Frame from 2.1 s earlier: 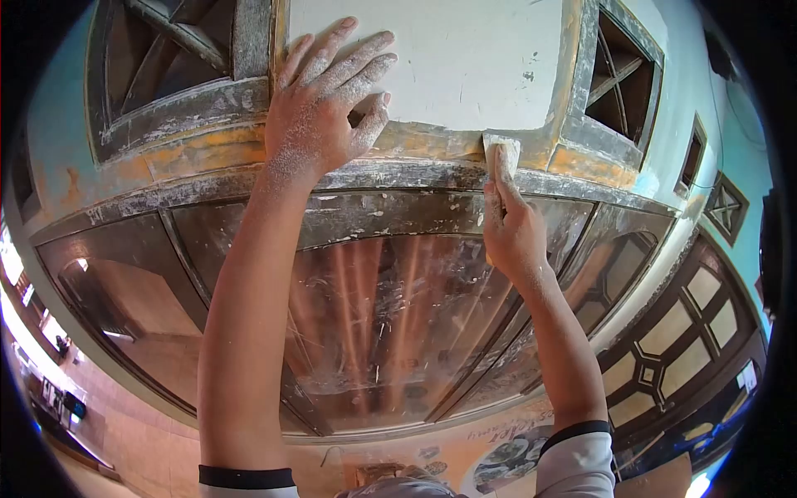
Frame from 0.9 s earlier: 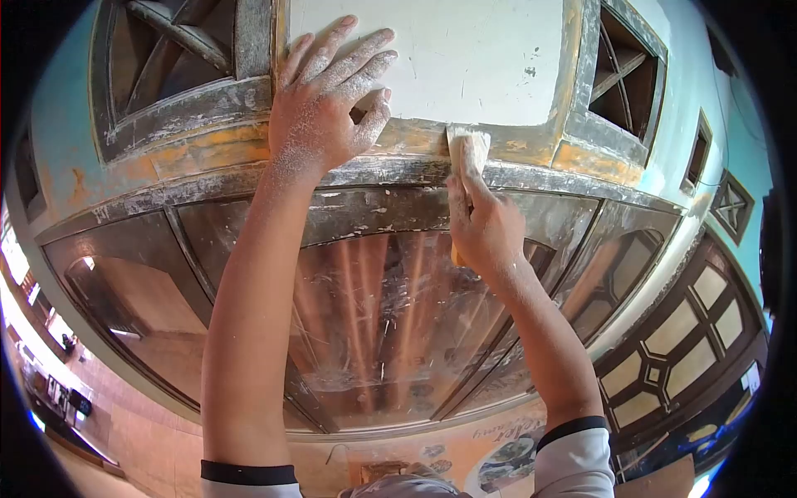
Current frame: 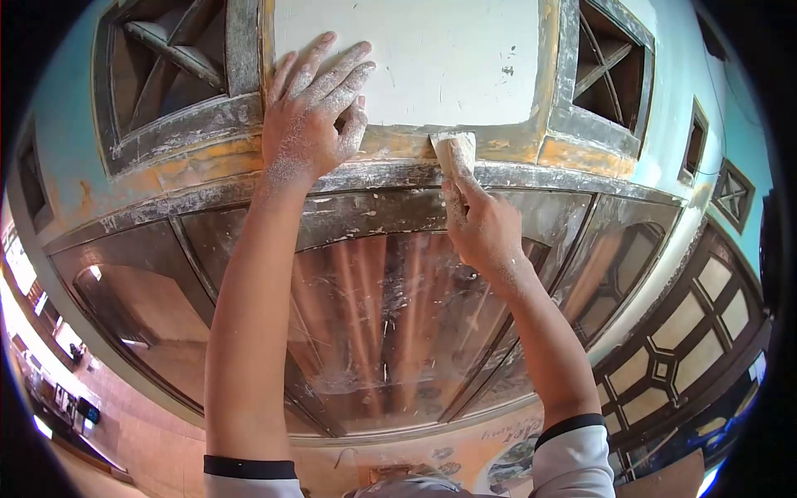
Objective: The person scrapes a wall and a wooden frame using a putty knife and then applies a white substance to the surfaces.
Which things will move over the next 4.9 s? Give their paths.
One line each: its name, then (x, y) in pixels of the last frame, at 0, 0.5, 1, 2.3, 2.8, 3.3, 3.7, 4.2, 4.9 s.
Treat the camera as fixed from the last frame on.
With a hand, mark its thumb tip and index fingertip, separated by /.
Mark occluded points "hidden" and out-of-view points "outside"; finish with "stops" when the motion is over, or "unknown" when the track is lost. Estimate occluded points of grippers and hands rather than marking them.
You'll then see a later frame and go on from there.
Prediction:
putty knife with orange handle: (457, 171) (473, 173) (497, 167) (539, 142) (533, 143) (521, 154) (513, 154) (507, 152) (498, 154)
left hand: (351, 93)/(370, 63) (349, 96)/(368, 66) (359, 94)/(371, 57) (437, 60)/(434, 14) (434, 62)/(432, 15) unknown
right hand: (448, 186)/(451, 147) (463, 189)/(464, 151) (485, 178)/(487, 142) (537, 162)/(531, 134) (530, 167)/(530, 139) (514, 174)/(517, 145) (505, 173)/(508, 144) (501, 173)/(505, 153) (487, 176)/(494, 156)

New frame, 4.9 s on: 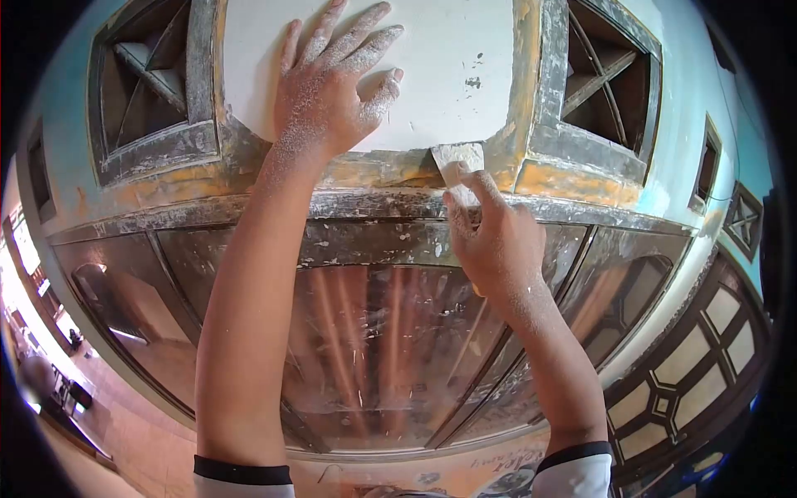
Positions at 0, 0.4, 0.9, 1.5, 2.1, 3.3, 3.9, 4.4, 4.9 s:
putty knife with orange handle: (464, 182) (459, 191) (447, 191) (432, 193) (416, 203) (382, 196) (369, 194) (357, 193) (345, 196)
left hand: (387, 78)/(383, 29) (389, 71)/(399, 26) (306, 87)/(322, 43) (305, 91)/(309, 49) (305, 91)/(311, 49) (306, 86)/(316, 44) (306, 85)/(316, 45) (306, 86)/(318, 46) (303, 91)/(308, 50)
right hand: (448, 208)/(460, 184) (444, 205)/(458, 183) (428, 210)/(444, 188) (412, 210)/(430, 189) (396, 212)/(416, 190) (362, 207)/(385, 189) (346, 204)/(369, 185) (337, 208)/(358, 185) (323, 208)/(347, 182)

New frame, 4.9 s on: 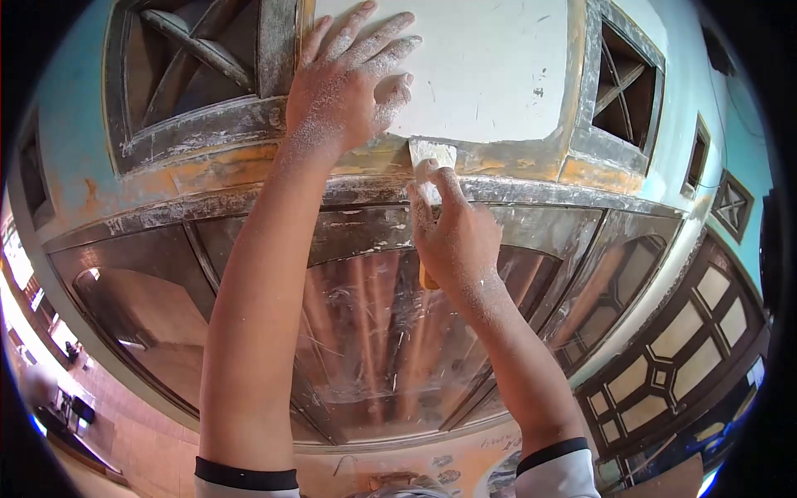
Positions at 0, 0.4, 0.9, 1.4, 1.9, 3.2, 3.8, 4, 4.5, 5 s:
putty knife with orange handle: (431, 181) (427, 178) (415, 180) (480, 197) (566, 161) (582, 118) (584, 107) (584, 106) (584, 102) (586, 93)
left hand: (405, 79)/(406, 40) (402, 73)/(416, 37) (398, 74)/(416, 37) (395, 75)/(413, 38) (433, 67)/(446, 24) (479, 62)/(476, 15) (482, 62)/(478, 16) unknown
right hand: (413, 192)/(429, 168) (409, 190)/(425, 163) (399, 194)/(420, 165) (467, 216)/(478, 185) (566, 179)/(559, 151) (591, 132)/(580, 121) (596, 123)/(585, 114) (594, 123)/(584, 112) (597, 116)/(587, 107) (599, 111)/(587, 103)

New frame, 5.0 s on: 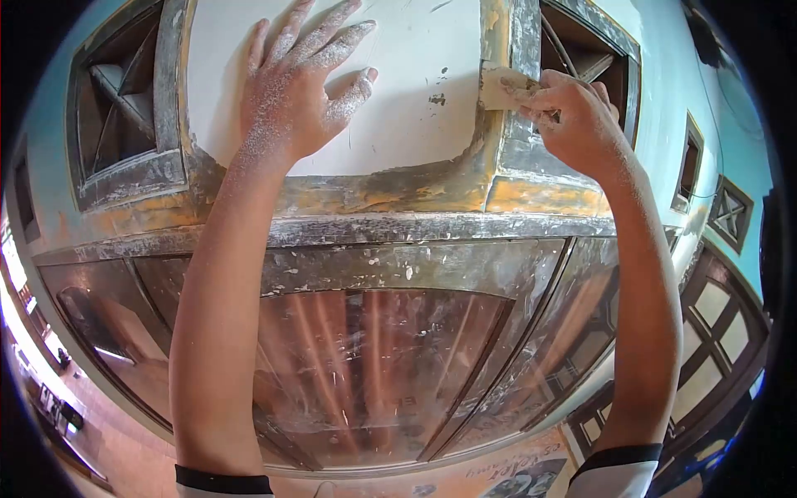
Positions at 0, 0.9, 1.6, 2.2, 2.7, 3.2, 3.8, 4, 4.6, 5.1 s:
putty knife with orange handle: (519, 92) (519, 85) (534, 82) (502, 141) (498, 149) (500, 122) (503, 109) (499, 121) (503, 105) (504, 96)
left hand: (359, 77)/(353, 25) (360, 71)/(369, 24) (358, 65)/(365, 21) stops
right hand: (539, 112)/(523, 104) (535, 100)/(524, 93) (543, 102)/(529, 84) (492, 165)/(499, 138) (487, 172)/(495, 141) (488, 147)/(495, 128) (493, 136)/(497, 107) (490, 137)/(496, 111) (496, 137)/(494, 115) (494, 124)/(493, 110)

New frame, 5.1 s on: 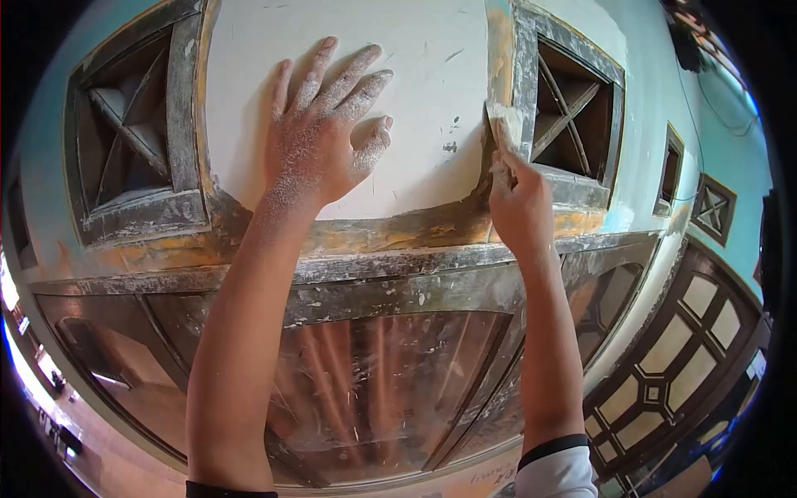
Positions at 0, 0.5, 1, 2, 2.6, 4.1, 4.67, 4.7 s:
putty knife with orange handle: (506, 138) (508, 126) (508, 119) (508, 97) (507, 74) (513, 42) (504, 126) (503, 131)
right hand: (497, 165)/(495, 151) (498, 146)/(494, 134) (497, 142)/(494, 131) (497, 113)/(496, 91) (499, 88)/(496, 77) (498, 48)/(498, 34) (495, 147)/(493, 130) (494, 152)/(492, 136)

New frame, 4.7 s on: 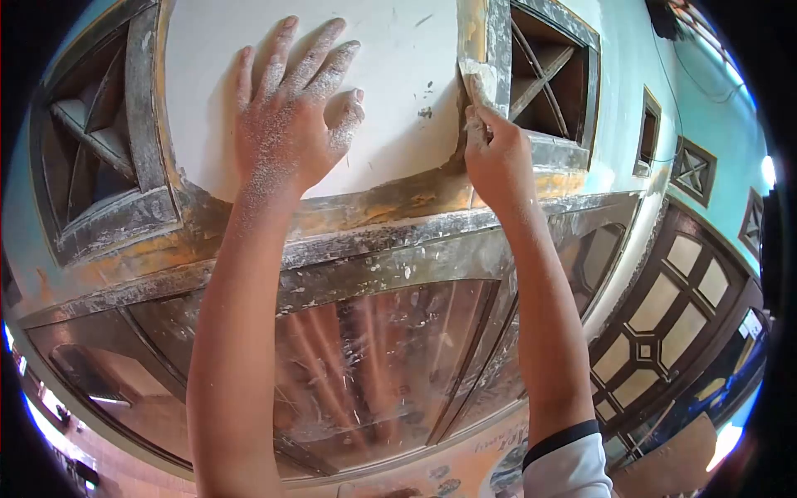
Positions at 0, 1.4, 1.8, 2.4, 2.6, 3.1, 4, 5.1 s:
putty knife with orange handle: (479, 95) (471, 184) (472, 182) (472, 170) (473, 169) (474, 166) (471, 143) (474, 123)
left hand: (349, 92)/(353, 46) (345, 121)/(347, 70) unknown
right hand: (471, 116)/(468, 101) (459, 207)/(460, 175) (457, 204)/(462, 168) (459, 194)/(461, 162) (461, 193)/(465, 159) (462, 190)/(460, 161) (460, 172)/(454, 156) (464, 145)/(458, 140)

